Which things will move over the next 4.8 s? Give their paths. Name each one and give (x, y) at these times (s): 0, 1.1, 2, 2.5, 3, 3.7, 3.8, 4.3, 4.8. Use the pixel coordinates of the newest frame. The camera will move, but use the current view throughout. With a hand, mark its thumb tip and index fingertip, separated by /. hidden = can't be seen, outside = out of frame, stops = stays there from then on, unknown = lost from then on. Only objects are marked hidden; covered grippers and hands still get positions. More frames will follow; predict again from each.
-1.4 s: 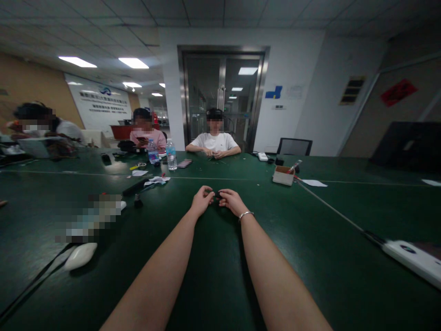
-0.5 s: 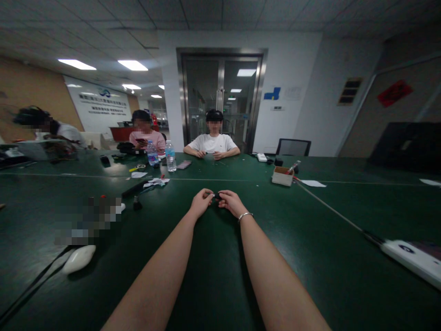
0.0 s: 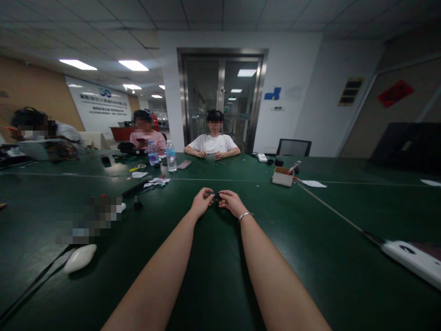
right hand: (219, 195)/(219, 193) (220, 194)/(220, 193) (220, 194)/(219, 193) (217, 199)/(216, 194) (213, 205)/(217, 201) (215, 205)/(218, 202) (215, 205)/(218, 202) (214, 204)/(217, 200) (210, 203)/(215, 202)

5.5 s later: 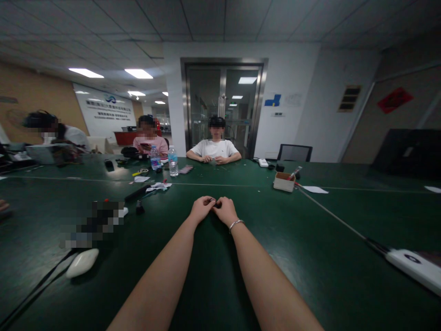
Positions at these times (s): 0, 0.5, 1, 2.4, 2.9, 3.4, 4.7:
black binder clip: (216, 204) (239, 208) (306, 222) (307, 217) (306, 218) (323, 222) (323, 222)
black binder clip: (140, 209) (140, 209) (140, 209) hidden hidden (221, 207) (218, 202)
left hand: (215, 202)/(215, 201) (206, 194)/(205, 198) (213, 198)/(211, 199) unknown
right hand: (213, 208)/(217, 207) (237, 211)/(240, 207) (300, 212)/(305, 206) (308, 212)/(309, 214) (307, 213)/(308, 214) (311, 203)/(320, 195) (221, 197)/(222, 205)

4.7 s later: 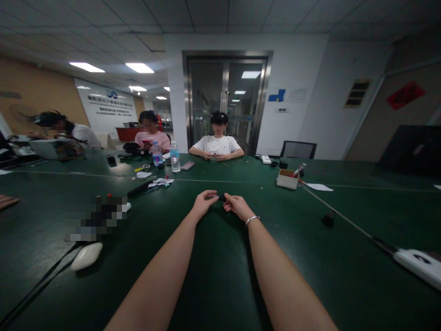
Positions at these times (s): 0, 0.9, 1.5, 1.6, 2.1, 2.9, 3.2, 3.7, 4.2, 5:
left hand: (219, 198)/(217, 192) (217, 195)/(215, 198) (213, 193)/(213, 202) (213, 193)/(213, 202) (216, 195)/(217, 196) (216, 195)/(216, 193) (216, 194)/(217, 193) (215, 194)/(217, 194) stops
right hand: (224, 194)/(225, 201) (222, 201)/(223, 198) (219, 204)/(221, 199) (219, 204)/(221, 198) (223, 196)/(224, 202) stops

